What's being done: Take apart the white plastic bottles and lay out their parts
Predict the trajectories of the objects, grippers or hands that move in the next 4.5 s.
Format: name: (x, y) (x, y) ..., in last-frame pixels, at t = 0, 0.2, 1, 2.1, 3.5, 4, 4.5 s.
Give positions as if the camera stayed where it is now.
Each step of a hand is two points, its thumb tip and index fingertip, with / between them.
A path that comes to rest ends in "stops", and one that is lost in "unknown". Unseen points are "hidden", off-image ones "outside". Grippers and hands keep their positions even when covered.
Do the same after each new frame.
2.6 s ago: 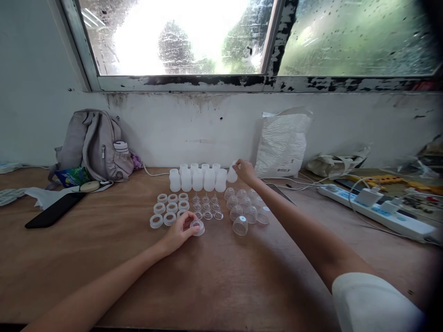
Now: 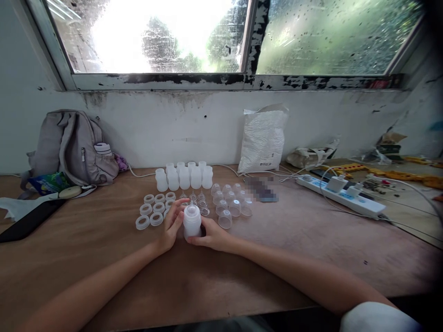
white plastic bottle body: (192, 226) (192, 226) (193, 226) (203, 250) (186, 228) (192, 226) (191, 226)
clear dome cap: (225, 219) (225, 219) (225, 219) (225, 219) (225, 218) (204, 182) (196, 204)
left hand: (184, 213)/(188, 200) (184, 213)/(189, 203) (185, 214)/(192, 205) (209, 224)/(205, 221) (201, 221)/(191, 207) (205, 233)/(201, 226) (200, 236)/(195, 228)
right hand: (190, 241)/(185, 221) (190, 242)/(185, 222) (189, 241)/(186, 224) (196, 258)/(194, 253) (223, 214)/(222, 209) (204, 186)/(202, 171) (194, 214)/(190, 201)

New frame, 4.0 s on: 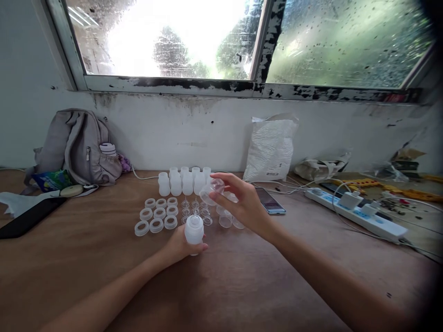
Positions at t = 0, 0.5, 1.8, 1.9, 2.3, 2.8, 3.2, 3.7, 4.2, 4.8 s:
white plastic bottle body: (194, 236) (192, 236) (200, 243) (200, 244) (201, 246) (198, 246) (200, 255) (203, 252) (203, 255) (202, 259)
screw ring with fitted nipple: (195, 223) (196, 223) (208, 235) (210, 237) (221, 242) (221, 248) (225, 253) (228, 251) (227, 256) (227, 263)
clear dome cap: (210, 192) (198, 213) (215, 227) (220, 229) (230, 238) (231, 246) (235, 250) (238, 249) (239, 255) (240, 263)
left hand: (208, 246)/(204, 237) (203, 249)/(197, 239) (202, 259)/(203, 247) unknown
right hand: (212, 196)/(209, 180) (198, 226)/(194, 210) (215, 249)/(206, 229) (218, 252)/(211, 231) (225, 251)/(219, 235) (223, 258)/(216, 241) (223, 268)/(216, 244) (231, 235)/(222, 243) (228, 222)/(217, 243) (227, 227)/(224, 249)

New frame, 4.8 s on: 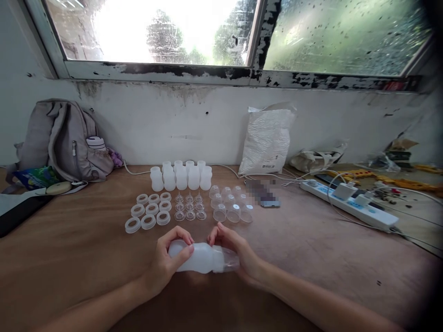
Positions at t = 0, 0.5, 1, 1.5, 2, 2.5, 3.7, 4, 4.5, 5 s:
white plastic bottle body: (192, 256) (192, 256) (192, 258) (194, 252) (191, 252) (193, 257) (193, 267) (194, 266) (183, 244) (185, 245)
screw ring with fitted nipple: (218, 259) (218, 257) (218, 262) (217, 253) (212, 254) (214, 258) (214, 270) (215, 268) (206, 244) (210, 243)
clear dome cap: (230, 260) (229, 258) (229, 263) (228, 253) (220, 257) hidden hidden hidden (217, 245) (222, 243)
left hand: (193, 245)/(190, 247) (187, 243)/(185, 246) (186, 241)/(184, 244) (193, 237)/(193, 240) (186, 234)/(187, 242) (185, 247)/(188, 250) (183, 258)/(184, 263) (184, 258)/(186, 261) (173, 224)/(178, 235) (180, 231)/(181, 236)
right hand: (219, 222)/(215, 244) (216, 223)/(216, 248) (214, 227)/(215, 249) (219, 218)/(216, 238) (205, 272)/(200, 241) (210, 267)/(208, 251) (208, 286)/(206, 266) (208, 285)/(207, 267) (201, 261)/(202, 237) (205, 251)/(205, 233)

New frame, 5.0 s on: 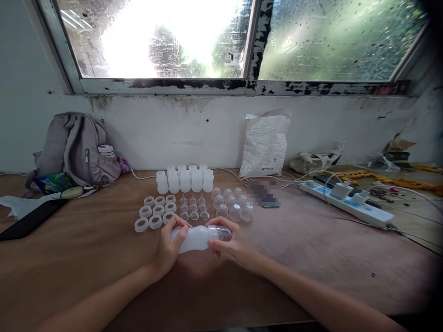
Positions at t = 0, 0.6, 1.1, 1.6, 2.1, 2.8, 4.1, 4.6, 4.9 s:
white plastic bottle body: (190, 239) (200, 226) (219, 170) (219, 177) (220, 176) (216, 175) stops
screw ring with fitted nipple: (213, 236) (215, 209) (223, 160) (219, 167) (221, 166) (216, 166) stops
clear dome cap: (223, 236) (220, 202) (225, 156) (220, 162) (221, 162) (216, 162) stops
white screw ring: (169, 218) (169, 218) (169, 218) (169, 218) hidden hidden (168, 218) (177, 214) (181, 212)
left hand: (186, 226)/(187, 231) (201, 242)/(197, 215) (197, 245)/(207, 238) (210, 205)/(216, 201) (216, 176)/(214, 172) (212, 176)/(211, 168) (174, 218)/(172, 209) (182, 220)/(180, 207) (186, 217)/(186, 205)
right hand: (208, 243)/(208, 228) (201, 230)/(202, 216) (217, 167)/(222, 163) (217, 173)/(218, 172) (215, 181)/(217, 176) (212, 183)/(214, 176) (200, 226)/(194, 221) stops

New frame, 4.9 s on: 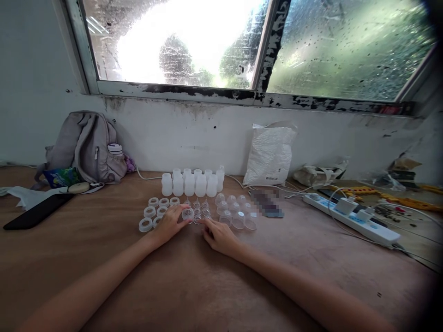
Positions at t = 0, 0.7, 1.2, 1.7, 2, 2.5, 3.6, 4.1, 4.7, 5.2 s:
left hand: (191, 220)/(191, 209) (190, 223)/(191, 208) (189, 224)/(190, 208) (188, 224)/(190, 210) (187, 225)/(189, 210) (190, 228)/(189, 208) (187, 219)/(185, 214) stops
right hand: (205, 231)/(199, 224) (198, 220)/(195, 216) (193, 216)/(190, 216) (189, 217)/(187, 212) (189, 220)/(187, 217) (191, 220)/(189, 218) (188, 217)/(185, 214) stops

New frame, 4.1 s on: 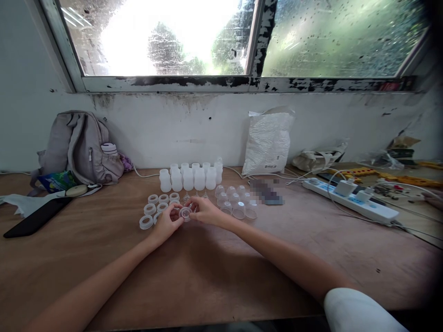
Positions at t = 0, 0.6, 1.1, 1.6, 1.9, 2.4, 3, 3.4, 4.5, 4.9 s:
white screw ring: (185, 214) (185, 214) (185, 213) (185, 214) (186, 215) (185, 215) (189, 218) (191, 218) (190, 221) (189, 225)
clear silicone nipple: (186, 213) (186, 213) (185, 212) (185, 212) (186, 213) (185, 214) (189, 217) (190, 216) (190, 220) (189, 223)
left hand: (185, 217)/(184, 210) (184, 216)/(184, 211) (184, 213)/(184, 211) (184, 212)/(184, 212) (185, 212)/(185, 215) (185, 213)/(184, 213) (189, 216)/(188, 217) (192, 220)/(190, 216) (188, 222)/(188, 221) (187, 224)/(188, 224)
right hand: (189, 215)/(185, 209) (190, 216)/(186, 210) (190, 213)/(186, 209) (188, 211)/(185, 209) (188, 210)/(188, 213) (188, 211)/(187, 211) (191, 217)/(192, 216) (195, 219)/(194, 216) (194, 224)/(191, 219) (193, 227)/(190, 222)

